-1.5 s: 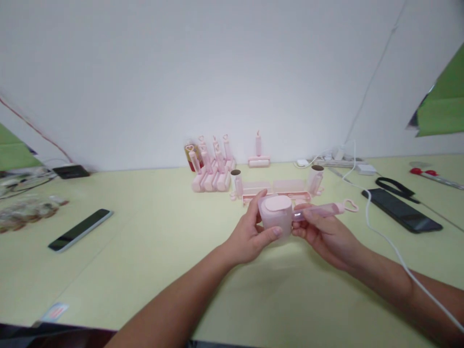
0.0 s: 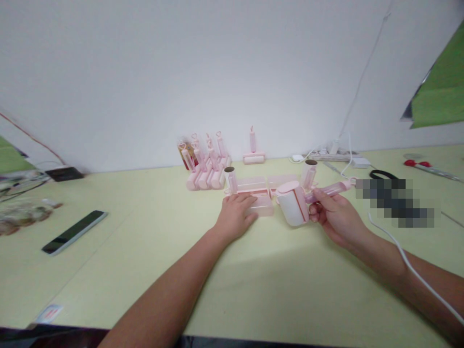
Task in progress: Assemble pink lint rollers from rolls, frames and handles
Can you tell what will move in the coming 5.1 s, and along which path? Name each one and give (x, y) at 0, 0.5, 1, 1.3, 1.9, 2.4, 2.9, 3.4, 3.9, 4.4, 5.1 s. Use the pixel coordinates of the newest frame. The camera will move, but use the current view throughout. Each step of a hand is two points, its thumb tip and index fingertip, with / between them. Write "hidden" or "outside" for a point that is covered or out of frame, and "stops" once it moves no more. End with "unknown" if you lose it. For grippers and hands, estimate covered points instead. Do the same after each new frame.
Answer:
pink roller frame: (301, 200) (297, 204) (288, 209) (260, 220) (262, 271) (263, 278) (265, 281) (268, 271) stops
translucent pink handle: (328, 191) (323, 195) (314, 202) (288, 216) (283, 310) (275, 317) (275, 318) (283, 312) (287, 309) stops
white lint roll: (291, 207) (288, 211) (280, 215) (248, 222) (256, 258) (258, 261) (259, 263) (254, 239) (268, 218) (269, 215) (275, 212)
pink heart-shaped hanging cap: (350, 183) (348, 184) (341, 193) (330, 235) (303, 347) hidden hidden hidden outside stops
left hand: (256, 215)/(258, 200) (254, 214)/(256, 199) (270, 220)/(266, 194) (257, 207)/(249, 193) (278, 261)/(277, 236) (283, 276)/(283, 243) (282, 279)/(282, 249) (271, 227)/(265, 219) (257, 203)/(252, 204) (259, 205)/(250, 205) (263, 217)/(250, 205)
right hand: (312, 192)/(312, 200) (310, 194)/(307, 202) (304, 200)/(299, 206) (307, 204)/(291, 209) (285, 253)/(277, 239) (285, 270)/(287, 251) (290, 271)/(286, 250) (286, 253)/(287, 247) (282, 237)/(274, 220) (287, 226)/(282, 213) (294, 216)/(286, 210)

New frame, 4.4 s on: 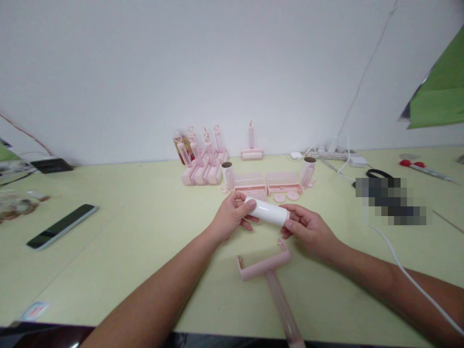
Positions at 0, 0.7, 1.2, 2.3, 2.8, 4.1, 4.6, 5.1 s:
white lint roll: (267, 212) (272, 209) (271, 208) (273, 208) (282, 203) (217, 188) (222, 191) (223, 192)
pink round end cap: hidden hidden (249, 203) (250, 204) (248, 217) (249, 229) stops
pink round end cap: hidden hidden (296, 212) (296, 210) hidden (281, 220) (279, 222) (277, 221)
left hand: (257, 202)/(247, 202) (261, 214)/(247, 202) (260, 210)/(247, 205) (262, 213)/(246, 202) (258, 220)/(247, 215) (219, 179)/(211, 184) (229, 189)/(217, 187) (245, 205)/(244, 208)
right hand: (284, 223)/(279, 210) (292, 213)/(284, 207) (292, 214)/(284, 204) (293, 209)/(286, 204) (302, 204)/(295, 201) (282, 225)/(281, 221) (281, 229)/(282, 225) (278, 228)/(278, 222)

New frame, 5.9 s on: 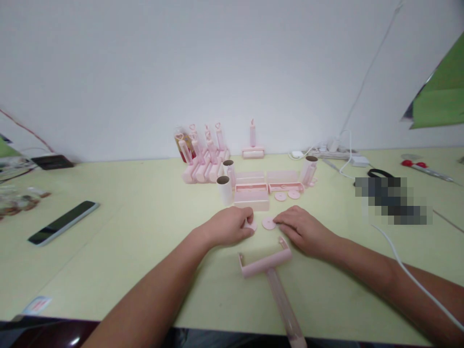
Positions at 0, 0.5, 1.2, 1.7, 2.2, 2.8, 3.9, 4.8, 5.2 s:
pink roller frame: (267, 262) (267, 262) (267, 262) (267, 262) (267, 262) (274, 261) (267, 238) (255, 216) (247, 192)
translucent pink handle: (283, 303) (283, 303) (283, 303) (283, 303) (283, 303) (288, 306) (296, 239) (299, 217) (264, 255)
pink round end cap: (250, 226) hidden hidden hidden (245, 216) stops
pink round end cap: (269, 223) (266, 223) (263, 216) stops

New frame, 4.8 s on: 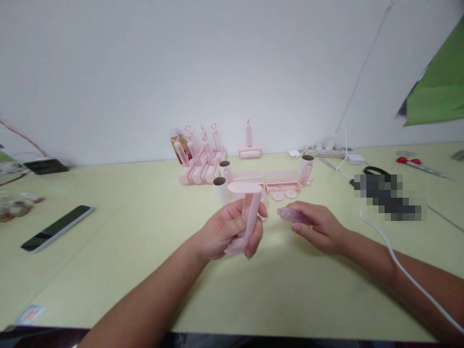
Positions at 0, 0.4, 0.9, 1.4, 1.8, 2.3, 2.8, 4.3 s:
pink roller frame: (250, 217) (244, 193) (249, 194) (251, 198) (250, 198) (262, 220) (258, 216) (250, 212)
translucent pink handle: (296, 217) (262, 255) (253, 251) (250, 256) (243, 248) (255, 261) (259, 258) (292, 229)
left hand: (251, 216)/(261, 214) (241, 198)/(241, 202) (242, 202)/(246, 197) (244, 203)/(247, 200) (243, 203)/(246, 199) (255, 216)/(259, 214) (251, 216)/(250, 217) (273, 247)/(270, 241)
right hand: (292, 232)/(283, 220) (268, 265)/(266, 257) (260, 262)/(259, 252) (256, 267)/(255, 255) (247, 259)/(247, 246) (262, 276)/(258, 261) (266, 270)/(260, 253) (276, 236)/(282, 229)

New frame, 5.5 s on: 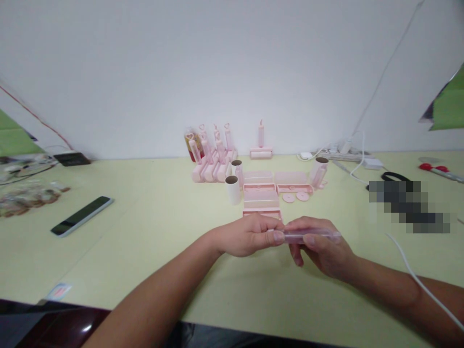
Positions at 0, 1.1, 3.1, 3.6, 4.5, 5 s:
translucent pink handle: (310, 236) (238, 197) stops
pink heart-shaped hanging cap: (279, 237) (227, 202) stops
pink roller frame with handle: (262, 148) (262, 148) (264, 132) (283, 185) (352, 216) (381, 183)
translucent pink roller cover: (262, 155) (262, 155) (261, 140) (272, 200) (318, 185) (306, 204)
white lint roll: (262, 154) (262, 154) (261, 139) (273, 197) (333, 227) (362, 196)
left hand: (290, 240)/(295, 254) (228, 206)/(227, 198) (266, 237)/(264, 230) (285, 213)/(281, 201) (311, 197)/(303, 180) (300, 210)/(294, 200)
right hand: (305, 240)/(286, 232) (235, 200)/(245, 202) (278, 98)/(281, 95) (327, 138)/(318, 151) (382, 187)/(366, 183) (420, 163)/(401, 165)

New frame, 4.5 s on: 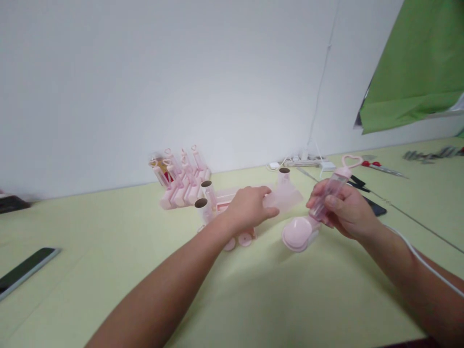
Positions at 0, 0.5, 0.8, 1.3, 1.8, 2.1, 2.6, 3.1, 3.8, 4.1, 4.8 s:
pink roller frame with handle: (308, 227) (325, 193) (313, 197) (297, 208) (249, 287) (251, 312) (252, 313) (254, 313) (257, 308) (258, 305) (255, 294)
translucent pink roller cover: (283, 198) (279, 217) (276, 213) (274, 214) (270, 216) stops
white lint roll: (296, 241) (313, 207) (302, 207) (287, 216) (239, 270) (245, 291) (246, 292) (247, 290) (250, 283) (251, 276) (252, 263)
left hand: (277, 212)/(270, 195) (273, 224)/(267, 215) (270, 221)/(263, 213) (289, 229)/(284, 203) (258, 277)/(262, 256) (265, 310)/(267, 292) (266, 314)/(272, 294) (264, 309)/(269, 293) (266, 298)/(263, 283) (265, 282)/(262, 270) (267, 282)/(271, 259)
right hand: (324, 198)/(316, 193) (346, 174)/(337, 175) (332, 175)/(327, 179) (311, 190)/(306, 197) (282, 244)/(272, 238) (277, 290)/(275, 272) (277, 306)/(278, 276) (280, 301)/(280, 275) (285, 288)/(282, 276) (282, 281)/(284, 273) (273, 261)/(265, 251)

